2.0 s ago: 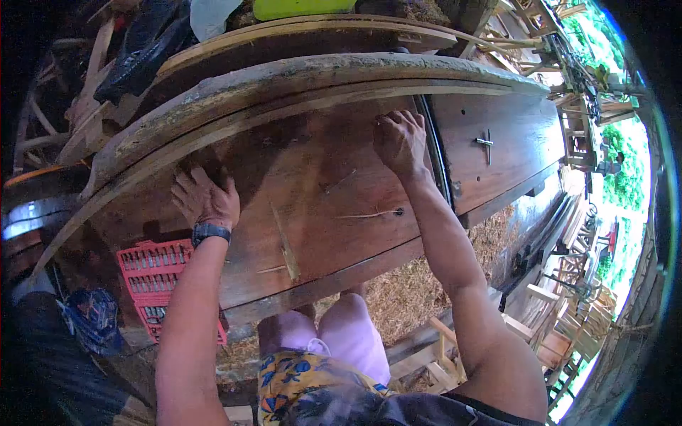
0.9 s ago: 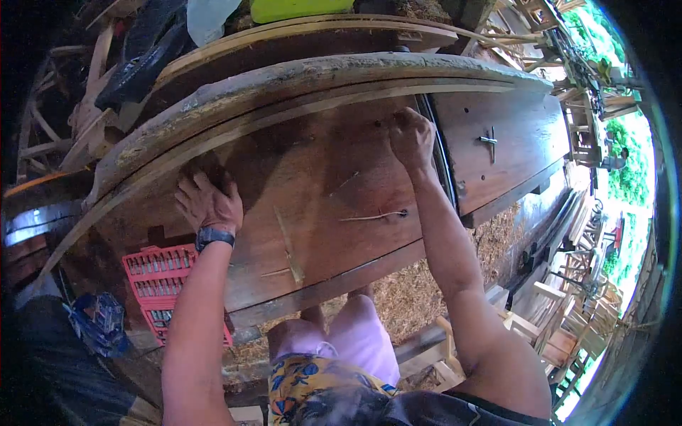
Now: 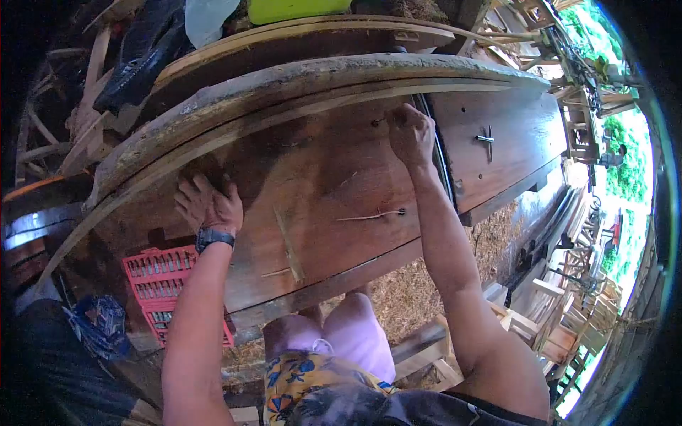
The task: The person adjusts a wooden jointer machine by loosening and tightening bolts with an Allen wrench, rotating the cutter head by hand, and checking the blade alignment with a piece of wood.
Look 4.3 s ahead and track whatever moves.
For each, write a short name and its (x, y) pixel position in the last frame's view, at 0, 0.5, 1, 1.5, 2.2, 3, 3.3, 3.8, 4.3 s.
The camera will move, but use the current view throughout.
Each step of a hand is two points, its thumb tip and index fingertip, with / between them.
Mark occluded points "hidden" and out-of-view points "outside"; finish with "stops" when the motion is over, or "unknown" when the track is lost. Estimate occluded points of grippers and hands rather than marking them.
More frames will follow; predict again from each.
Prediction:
metal Allen wrench: (342, 184) (342, 184) (342, 184) (342, 184) (342, 184) (342, 184) (348, 176) (358, 164) (366, 152)
thin wood sliver: (384, 119) (383, 121) hidden hidden hidden hidden (296, 244) stops
right hand: (387, 112)/(393, 113) (389, 114)/(391, 115) (381, 126)/(386, 120) (376, 127)/(382, 122) (384, 121)/(388, 117) (322, 211)/(323, 195) (338, 200)/(336, 180) (364, 179)/(354, 152) (362, 164)/(372, 160)

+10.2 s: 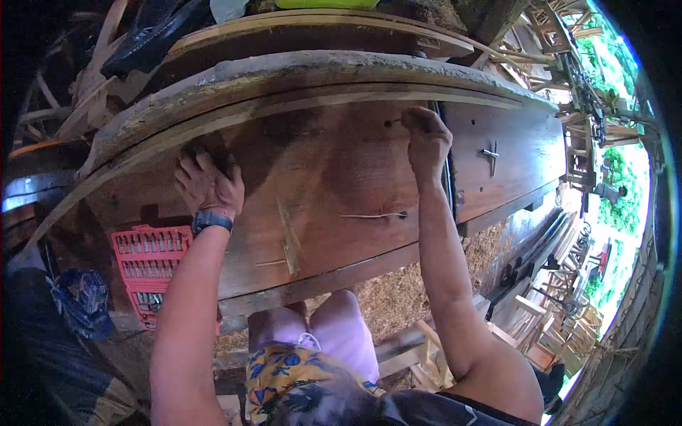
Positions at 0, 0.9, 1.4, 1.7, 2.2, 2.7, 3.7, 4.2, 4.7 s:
metal Allen wrench: (396, 121) hidden hidden hidden hidden hidden hidden (244, 231) (244, 231)
left hand: (230, 162)/(197, 150) (231, 158)/(199, 152) (234, 163)/(198, 149) (238, 164)/(202, 150) (235, 162)/(199, 147) (236, 165)/(201, 149) (230, 161)/(198, 149) (227, 164)/(199, 150) (231, 161)/(209, 141)
right hand: (408, 117)/(410, 111) (388, 124)/(393, 118) (393, 119)/(394, 117) (395, 120)/(397, 110) (408, 116)/(410, 110) (399, 117)/(397, 111) (374, 139)/(370, 128) (250, 262)/(240, 254) (199, 328)/(193, 318)

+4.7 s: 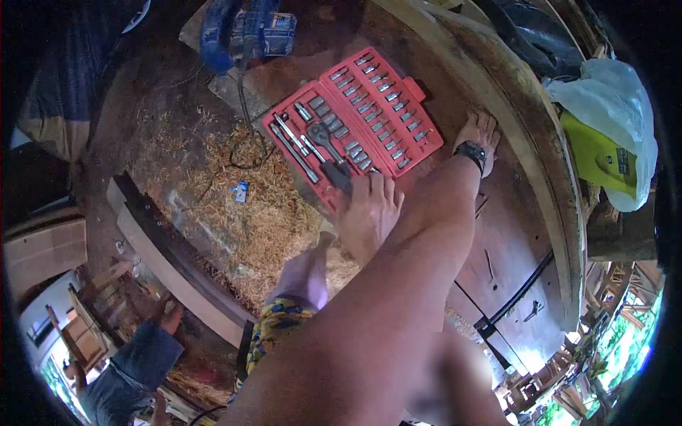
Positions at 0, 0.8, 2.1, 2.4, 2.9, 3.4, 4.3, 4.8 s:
metal Allen wrench: (482, 203) (482, 203) (502, 186) hidden hidden hidden (548, 286) hidden
black-handled socket driver: (336, 177) hidden (552, 246) (514, 230) (373, 180) (338, 178) stops
left hand: (493, 156)/(494, 129) (492, 165)/(479, 137) (484, 191)/(484, 190) (478, 195)/(477, 191) (484, 186)/(483, 182) (474, 198)/(475, 197) (499, 188)/(494, 167) (480, 155)/(477, 129)
right hand: (342, 194)/(356, 183) (363, 249)/(366, 226) (557, 258)/(556, 253) (561, 258)/(563, 251) (380, 199)/(381, 172) (414, 198)/(423, 179) (548, 281)/(547, 275) (546, 248)/(547, 248)

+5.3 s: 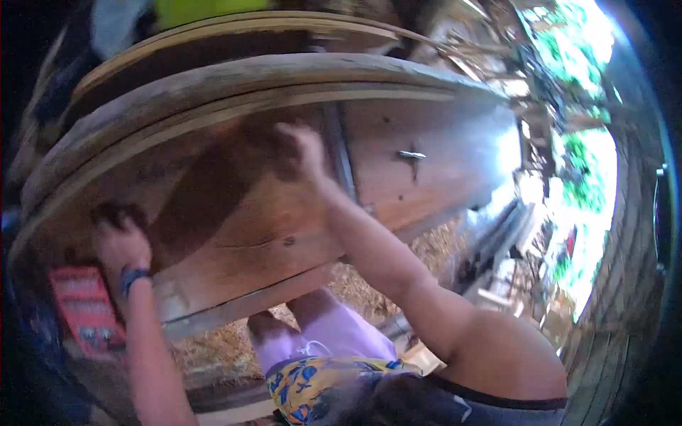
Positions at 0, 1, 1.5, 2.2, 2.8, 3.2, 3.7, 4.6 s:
right hand: (282, 131)/(275, 124) (270, 145)/(263, 130) (269, 155)/(260, 131) (273, 138)/(273, 128) (275, 137)/(279, 130) (277, 147)/(279, 128) (272, 141)/(275, 133) (273, 141)/(280, 123)

